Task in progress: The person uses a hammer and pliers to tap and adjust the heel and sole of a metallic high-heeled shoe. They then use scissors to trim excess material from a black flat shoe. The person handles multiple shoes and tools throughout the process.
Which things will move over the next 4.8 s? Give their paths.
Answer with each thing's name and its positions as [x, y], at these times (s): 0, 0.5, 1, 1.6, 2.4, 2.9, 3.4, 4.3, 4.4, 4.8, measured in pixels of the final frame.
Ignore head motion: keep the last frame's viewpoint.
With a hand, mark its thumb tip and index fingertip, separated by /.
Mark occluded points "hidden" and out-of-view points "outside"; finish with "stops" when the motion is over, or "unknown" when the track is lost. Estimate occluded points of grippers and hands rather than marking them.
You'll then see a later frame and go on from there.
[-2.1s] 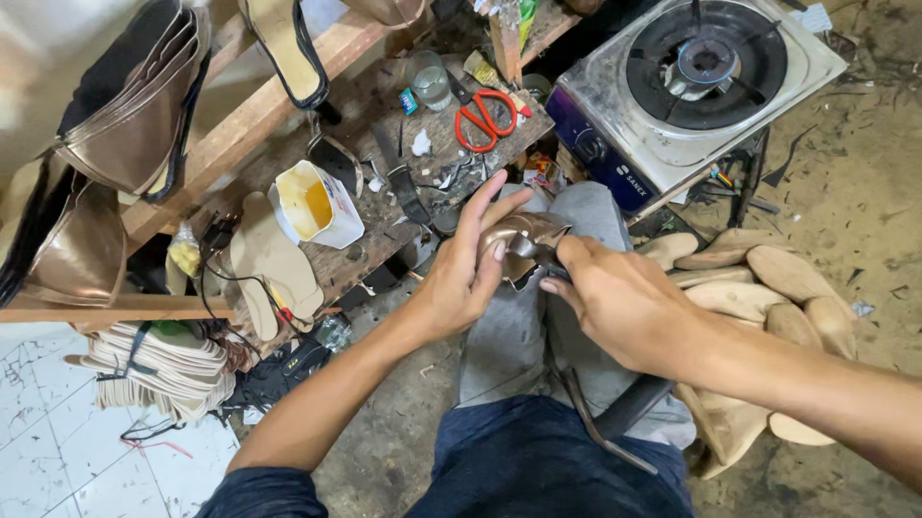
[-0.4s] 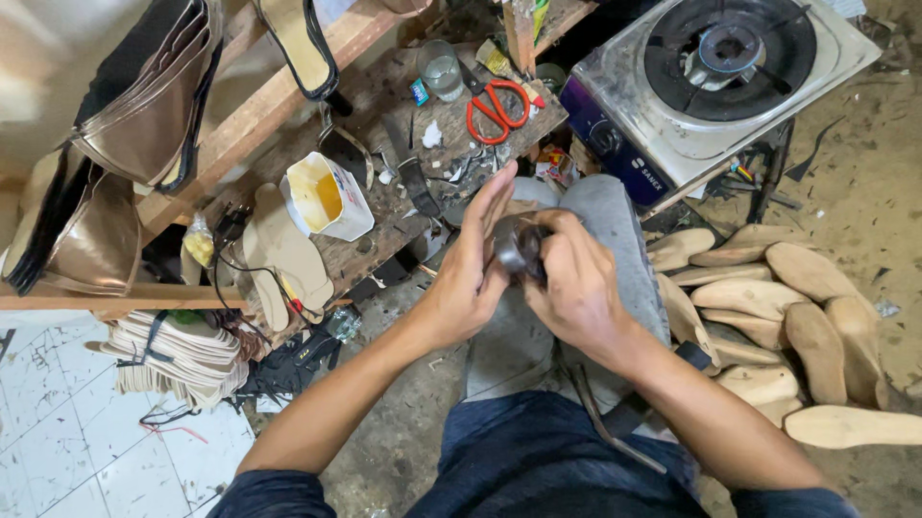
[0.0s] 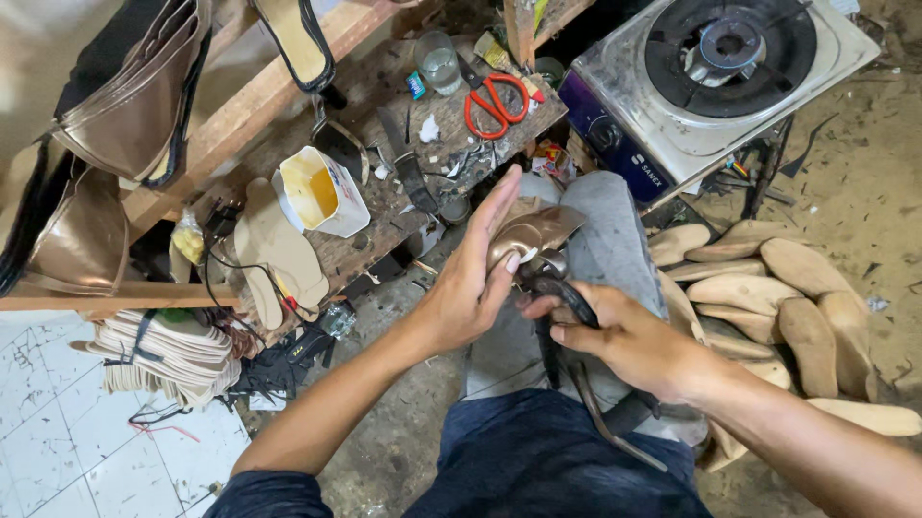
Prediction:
metallic bronze shoe on wooden last: [530, 233] [529, 233] [533, 229] [530, 230] [526, 236] [524, 235] [522, 235] [533, 259] [534, 256] [563, 258]
dark metal pincer pliers: [556, 295] [546, 285] [542, 280] [541, 284] [538, 289] [536, 283] [529, 290] [532, 387] stops
black-handled cobbler's hammer: [627, 411] [627, 411] [627, 411] [627, 411] [627, 411] [627, 411] [627, 411] [629, 406] [629, 412] [918, 286]
left hand: [509, 258]/[509, 181] [506, 259]/[497, 184] [502, 261]/[506, 188] [497, 263]/[503, 200] [493, 270]/[497, 213] [492, 271]/[498, 224] [488, 279]/[496, 234] [504, 257]/[518, 229] [539, 230]/[535, 206] [554, 155]/[590, 192]
right hand: [554, 337]/[532, 320] [541, 297]/[556, 274] [547, 305]/[562, 288] [534, 310]/[550, 297] [537, 314]/[547, 301] [532, 307]/[529, 289] [521, 314]/[521, 295] [660, 388]/[640, 361] [668, 413]/[623, 383] [832, 320]/[819, 299]

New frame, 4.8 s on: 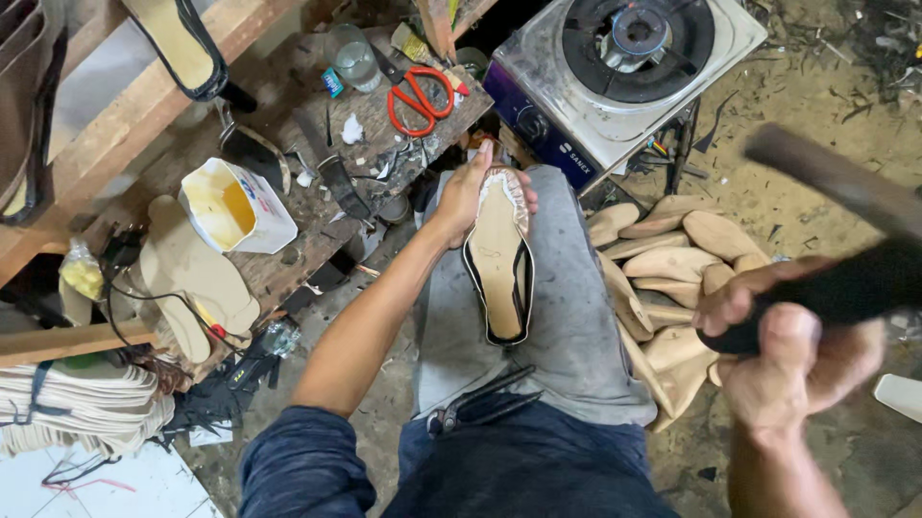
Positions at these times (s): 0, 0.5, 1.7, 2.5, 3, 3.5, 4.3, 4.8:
metallic bronze shoe on wooden last: [500, 256] [499, 263] [505, 271] [507, 274] [497, 276] [498, 280] [505, 276] [492, 288]
black-handled cobbler's hammer: [850, 273] [616, 315] [758, 371] [592, 267] [628, 230] [593, 254] [534, 116] [572, 385]
left hand: [483, 145]/[523, 184] [480, 153]/[518, 189] [476, 160]/[523, 193] [487, 169]/[526, 197] [471, 175]/[508, 206] [474, 182]/[508, 209] [464, 181]/[512, 207] [502, 262]/[496, 229]
right hand: [775, 316]/[757, 292] [578, 334]/[586, 300] [717, 386]/[692, 307] [561, 266]/[568, 261] [622, 240]/[603, 259] [593, 273]/[573, 291] [568, 163]/[584, 183] [587, 387]/[584, 347]

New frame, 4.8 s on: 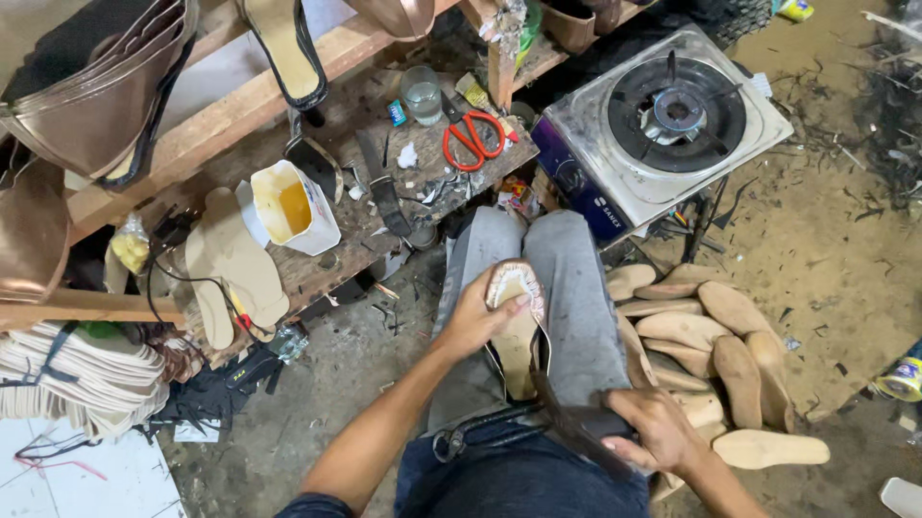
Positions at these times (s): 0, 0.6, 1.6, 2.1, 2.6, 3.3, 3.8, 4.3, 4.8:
metallic bronze shoe on wooden last: [517, 325] [571, 271] [602, 323] [552, 279] [513, 304] [546, 209] [574, 227] [568, 191] [524, 299]
dark metal pincer pliers: [487, 430] [487, 430] [487, 430] [487, 430] [487, 430] [505, 383] [614, 308] [584, 268] [524, 428]
black-handled cobbler's hammer: [594, 424] [612, 450] stops
left hand: [530, 302]/[526, 270] [534, 265]/[527, 211] [553, 358]/[571, 291] [527, 301]/[538, 272] [535, 284]/[517, 216] [564, 234]/[560, 160] [577, 259]/[598, 199] [564, 215]/[580, 147] [530, 273]/[519, 209]
right hand: [599, 435]/[599, 396] [597, 361]/[603, 313] [595, 358]/[575, 313] [541, 401]/[574, 388] [541, 294]/[542, 252] [499, 381]/[489, 382] [608, 341]/[590, 317] [559, 283]/[559, 281] [551, 292]/[575, 255]

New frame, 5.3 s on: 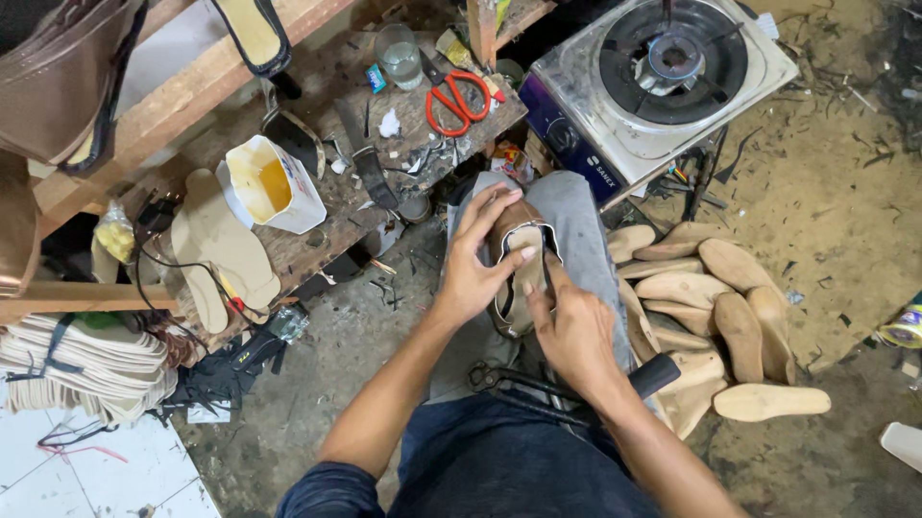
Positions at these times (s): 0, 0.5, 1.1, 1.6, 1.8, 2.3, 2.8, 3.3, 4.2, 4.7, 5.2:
metallic bronze shoe on wooden last: [524, 270] [516, 274] [525, 281] [518, 254] [534, 293] [538, 306] [532, 304] [567, 252] [529, 218] stops
dark metal pincer pliers: [521, 390] [521, 390] [521, 390] [521, 390] [521, 390] [521, 390] [521, 390] [521, 390] [555, 343] [528, 282] [521, 281]
left hand: [527, 255]/[514, 194] [513, 253]/[510, 192] [536, 268]/[518, 209] [538, 230]/[528, 152] [556, 262]/[560, 201] [557, 276]/[555, 225] [549, 268]/[548, 217] [587, 293]/[572, 232] [484, 252]/[463, 226] [489, 249]/[495, 223] [495, 258]/[508, 213]
right hand: [533, 289]/[545, 261] [549, 268]/[549, 284] [547, 252]/[578, 260] [561, 260]/[560, 220] [594, 229]/[567, 202] [551, 243]/[536, 241] [543, 239]/[537, 216] [603, 394]/[602, 372] [546, 323]/[544, 319] [528, 301]/[533, 284] [524, 286]/[541, 278]

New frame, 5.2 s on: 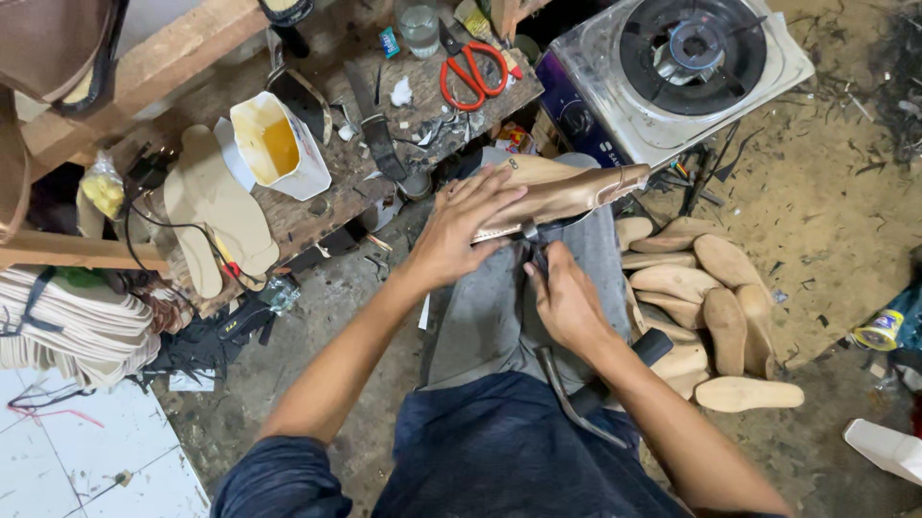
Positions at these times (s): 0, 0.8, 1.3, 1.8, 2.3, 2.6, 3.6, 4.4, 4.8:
metallic bronze shoe on wooden last: [547, 194] [555, 182] [565, 187] [561, 182] [558, 181] [554, 192] [547, 196] [545, 202] [543, 207]
dark metal pincer pliers: [534, 259] [553, 235] [562, 232] [580, 222] [586, 216] [595, 230] [588, 232] [517, 366] [517, 366]
black-handled cobbler's hammer: [594, 393] [594, 393] [594, 393] [594, 393] [594, 393] [594, 393] [594, 393] [581, 399] [682, 342]
left hand: [503, 236]/[521, 191] [523, 217]/[533, 170] [534, 209]/[550, 164] [535, 212]/[554, 161] [546, 206]/[556, 160] [554, 214]/[565, 164] [558, 211]/[571, 171] [560, 220]/[561, 172] [525, 230]/[537, 179]
right hand: [530, 267]/[547, 260] [561, 272]/[568, 250] [583, 275]/[582, 251] [584, 252]/[587, 243] [595, 248]/[597, 237] [595, 268]/[595, 243] [615, 276]/[605, 240] [607, 416]/[579, 353] [704, 380]/[700, 347]

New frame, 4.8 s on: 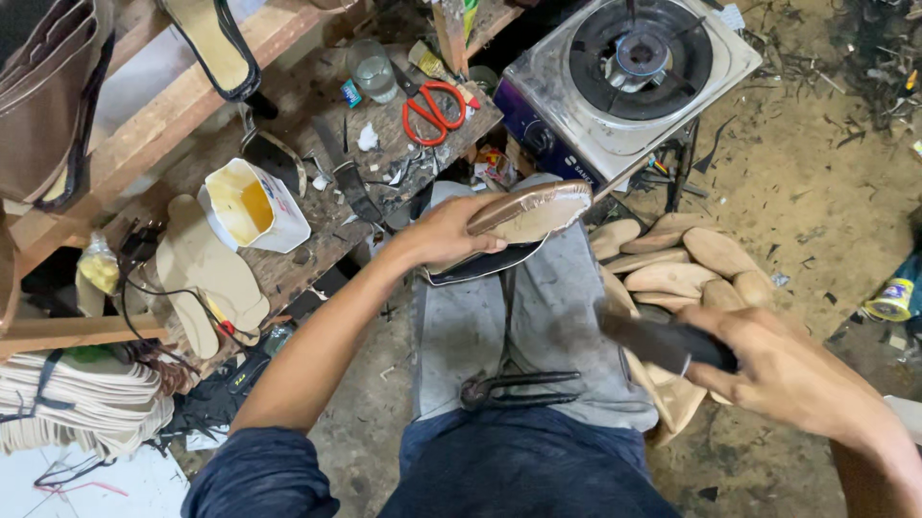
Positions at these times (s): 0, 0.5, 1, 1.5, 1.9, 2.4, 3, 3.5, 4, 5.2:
metallic bronze shoe on wooden last: [516, 226] [508, 229] [510, 227] [511, 225] [509, 224] [510, 218] [503, 184] [503, 210] [499, 210] [505, 200]
dark metal pincer pliers: [516, 390] [516, 390] [516, 390] [516, 390] [516, 390] [516, 390] [516, 390] [531, 311] [515, 263] [550, 217]
black-handled cobbler's hammer: [666, 342] [638, 260] [586, 242] [554, 265] [540, 264] [517, 263] [579, 405] stops
left hand: [501, 250]/[506, 199] [500, 247]/[502, 205] [502, 245]/[507, 206] [491, 247]/[473, 207] [461, 254]/[454, 218] [464, 249]/[454, 210] [502, 232]/[487, 149] [478, 233]/[481, 192] [476, 236]/[490, 205] [508, 220]/[506, 175]
right hand: [694, 378]/[686, 345] [609, 264]/[596, 261] [556, 261]/[562, 250] [533, 275]/[542, 268] [526, 282]/[526, 275] [509, 278]/[516, 265] [543, 377]/[547, 357] [528, 300]/[525, 298] [511, 282]/[517, 270] [562, 268]/[562, 242]

